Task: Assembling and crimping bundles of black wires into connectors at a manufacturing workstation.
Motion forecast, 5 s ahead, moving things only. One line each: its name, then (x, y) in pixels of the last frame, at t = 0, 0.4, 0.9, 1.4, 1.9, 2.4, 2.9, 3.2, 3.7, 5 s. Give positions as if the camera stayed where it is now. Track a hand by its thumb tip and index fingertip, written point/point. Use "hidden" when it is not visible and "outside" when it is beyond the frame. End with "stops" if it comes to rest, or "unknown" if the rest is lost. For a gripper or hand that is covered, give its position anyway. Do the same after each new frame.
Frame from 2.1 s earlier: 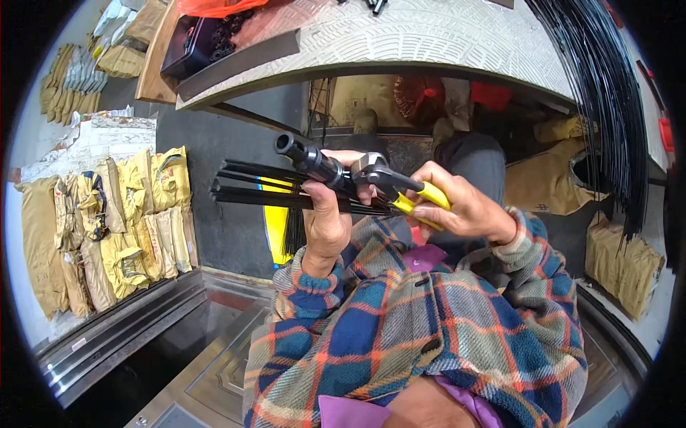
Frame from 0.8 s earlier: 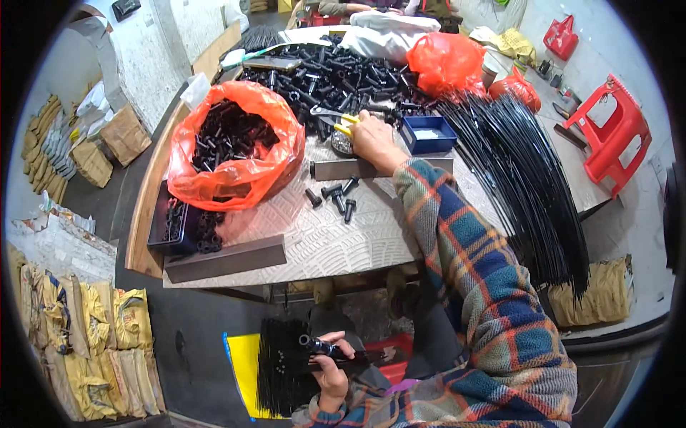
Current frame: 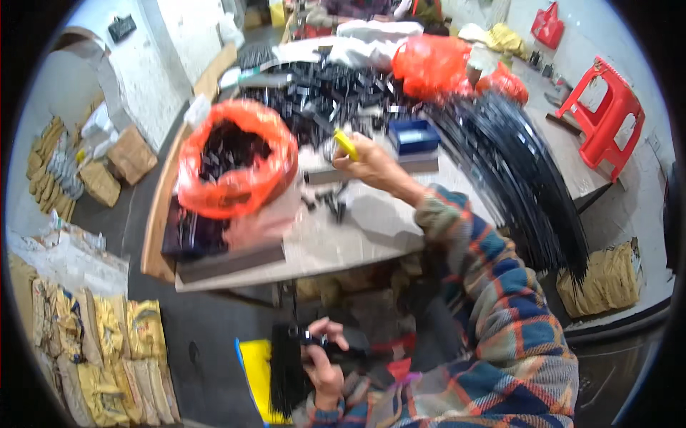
yellow-handled pliers: (340, 140) (427, 306) (453, 338) (424, 336) (404, 351) (402, 350) (417, 362) (419, 359) (377, 372) (411, 200)
black rod bundle with tubular connector: (327, 347) (358, 382) (381, 404) (353, 393) (347, 388) (348, 390) (347, 393) (357, 391) (317, 391) (284, 380)
left hand: (308, 348)/(325, 323) (368, 385)/(381, 353) (397, 410)/(401, 371) (358, 395)/(371, 357) (358, 388)/(368, 353) (362, 391)/(364, 347) (357, 400)/(373, 362) (373, 395)/(377, 357) (324, 421)/(337, 360) (191, 405)/(210, 370)
right hand: (335, 169)/(341, 164) (392, 366)/(390, 356) (407, 390)/(407, 378) (386, 372)/(383, 367) (437, 330)/(420, 320) (435, 335)/(428, 325) (458, 364)/(446, 359) (458, 355)/(441, 353) (410, 367)/(397, 364) (395, 328)/(389, 319)

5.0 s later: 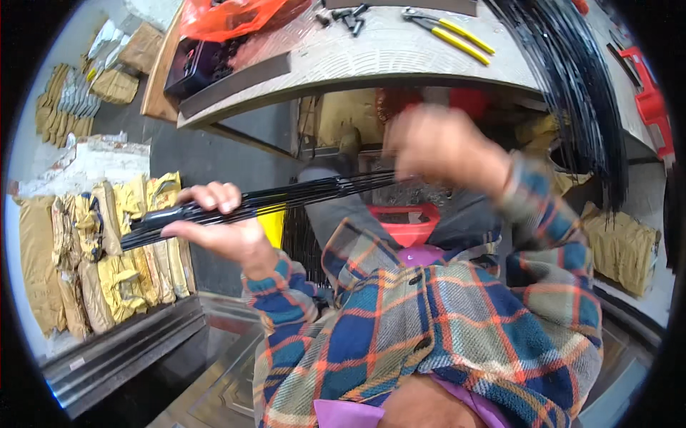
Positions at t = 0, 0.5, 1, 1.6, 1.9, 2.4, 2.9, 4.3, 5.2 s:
black rod bundle with tubular connector: (268, 200) (522, 175) (424, 191) (450, 184) (418, 174) (353, 174) (365, 135) (475, 117) (470, 123)
round black plastic cap: hidden hidden hidden hidden hidden hidden (354, 92) (491, 90) (469, 95)
left hand: (159, 237)/(187, 189) (361, 152)/(378, 159) (435, 190)/(427, 167) (435, 173)/(428, 167) (415, 194)/(402, 163) (356, 185)/(365, 165) (387, 138)/(370, 113) (496, 126)/(490, 108) (470, 118)/(454, 84)
right hand: (418, 165)/(413, 151) (530, 182)/(503, 183) (407, 200)/(409, 166) (477, 172)/(450, 156) (429, 155)/(420, 150) (232, 68)/(235, 60) (351, 76)/(344, 84) (498, 97)/(499, 90) (485, 103)/(486, 90)

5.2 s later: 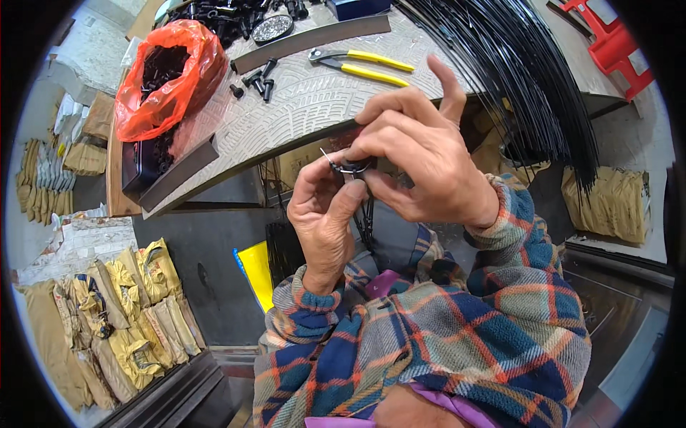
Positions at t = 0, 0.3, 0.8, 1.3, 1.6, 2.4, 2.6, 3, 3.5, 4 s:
yellow-handled pliers: (359, 65) (359, 65) (359, 65) (359, 65) (359, 65) (359, 65) (359, 65) (359, 65) (350, 61) (342, 149)
black rod bundle with tubular connector: (360, 193) (356, 198) (332, 237) (322, 280) (323, 292) (301, 261) (301, 271) (313, 281) (300, 270) (303, 264)
round black plastic cap: (354, 163) (346, 164) (311, 208) (312, 269) (317, 284) (283, 253) (275, 284) (291, 291) (280, 261) (291, 251)
left hand: (360, 186)/(340, 152) (348, 189)/(330, 161) (305, 225)/(294, 200) (307, 293)/(316, 257) (314, 308)/(323, 273) (295, 255)/(279, 226) (287, 287)/(269, 251) (322, 296)/(302, 272) (271, 285)/(306, 242) (283, 273)/(315, 252)
right hand: (375, 162)/(365, 156) (371, 173)/(368, 134) (337, 235)/(343, 210) (331, 290)/(335, 259) (342, 297)/(339, 272) (301, 258)/(292, 244) (315, 263)/(306, 250) (319, 273)/(308, 264) (358, 77)/(373, 63) (359, 187)/(339, 181)

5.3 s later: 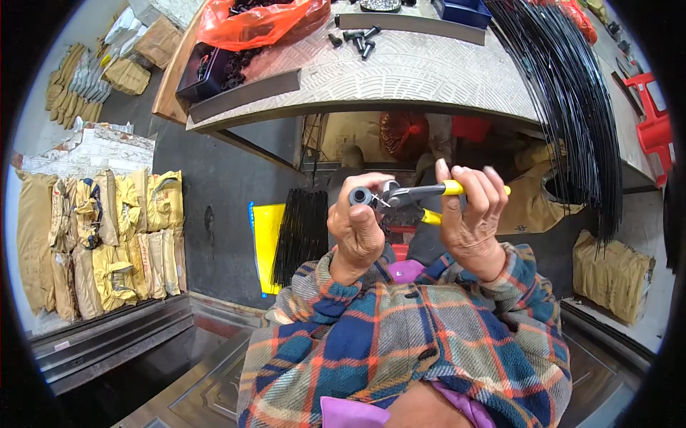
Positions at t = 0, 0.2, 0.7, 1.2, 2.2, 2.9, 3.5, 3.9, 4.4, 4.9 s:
yellow-handled pliers: (423, 199) (439, 229) (454, 262) (453, 251) (410, 123) outside (378, 19) (437, 117) (462, 160) (404, 212)
black rod bundle with tubular connector: (372, 211) (379, 243) (393, 258) (393, 247) (356, 200) (343, 187) (338, 176) (377, 201) (389, 220) (361, 231)
round black plastic cap: (360, 197) (376, 233) (392, 252) (390, 238) (350, 188) (336, 176) (330, 163) (372, 188) (381, 207) (343, 213)
left hand: (358, 209)/(378, 178) (394, 273)/(407, 197) (407, 283)/(427, 230) (403, 282)/(424, 220) (344, 196)/(373, 171) (327, 180)/(361, 171) (313, 166)/(354, 159) (360, 197)/(391, 177) (377, 223)/(394, 190) (324, 228)/(363, 202)
right hand: (450, 187)/(444, 171) (482, 258)/(469, 222) (490, 270)/(468, 257) (494, 269)/(461, 227) (424, 165)/(418, 166) (392, 0)/outside (381, 67)/(383, 74) (399, 186)/(398, 179) (390, 208)/(399, 195) (445, 203)/(438, 192)

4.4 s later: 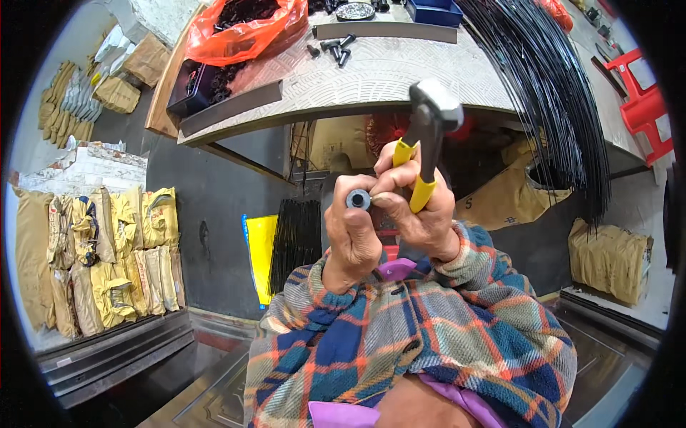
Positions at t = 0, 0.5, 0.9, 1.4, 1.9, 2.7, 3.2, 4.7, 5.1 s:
yellow-handled pliers: (422, 144) (389, 201) (414, 195) (396, 191) (394, 195) (411, 207) (438, 57) (448, 74) (448, 74)
black rod bundle with tubular connector: (367, 212) (341, 225) (330, 224) (336, 218) (335, 217) (346, 225) (166, 334) hidden hidden
round black plastic cap: (358, 200) (324, 209) (317, 211) (327, 208) (327, 208) (338, 213) (140, 413) hidden hidden
left hand: (352, 213)/(372, 185) (305, 222)/(344, 200) (294, 223)/(350, 198) (312, 220)/(353, 187) (320, 222)/(344, 173) (332, 224)/(363, 189) (161, 417)/(127, 365) (373, 221)/(372, 219) (373, 220)/(373, 218)
right hand: (367, 201)/(374, 188) (423, 196)/(415, 184) (443, 194)/(428, 176) (430, 180)/(404, 148) (435, 196)/(426, 180) (452, 221)/(429, 212) (450, 68)/(454, 57) (525, 44)/(527, 45) (503, 68)/(508, 65)

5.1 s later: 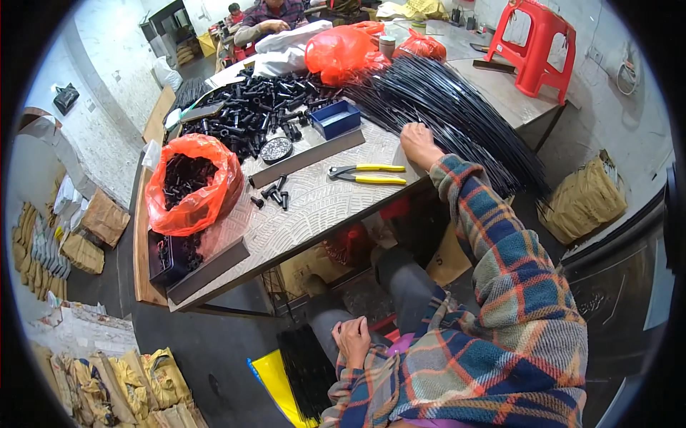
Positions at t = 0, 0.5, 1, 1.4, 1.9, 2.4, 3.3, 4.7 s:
loose bunch of black rods: hidden (412, 117) (394, 71) (401, 7) (389, 46) (355, 121) (340, 203) (319, 188)
left hand: (364, 322)/(363, 320) (362, 322)/(361, 321) (364, 322)/(363, 320) (365, 321)/(364, 319) (366, 322)/(364, 320) (354, 127)/(356, 133) (329, 169)/(336, 152) (318, 160)/(317, 147)
right hand: (404, 138)/(407, 133) (401, 118)/(410, 115) (384, 70)/(391, 69) outside (372, 47)/(376, 51) (340, 134)/(340, 126) (350, 207)/(337, 203) (342, 138)/(345, 149)

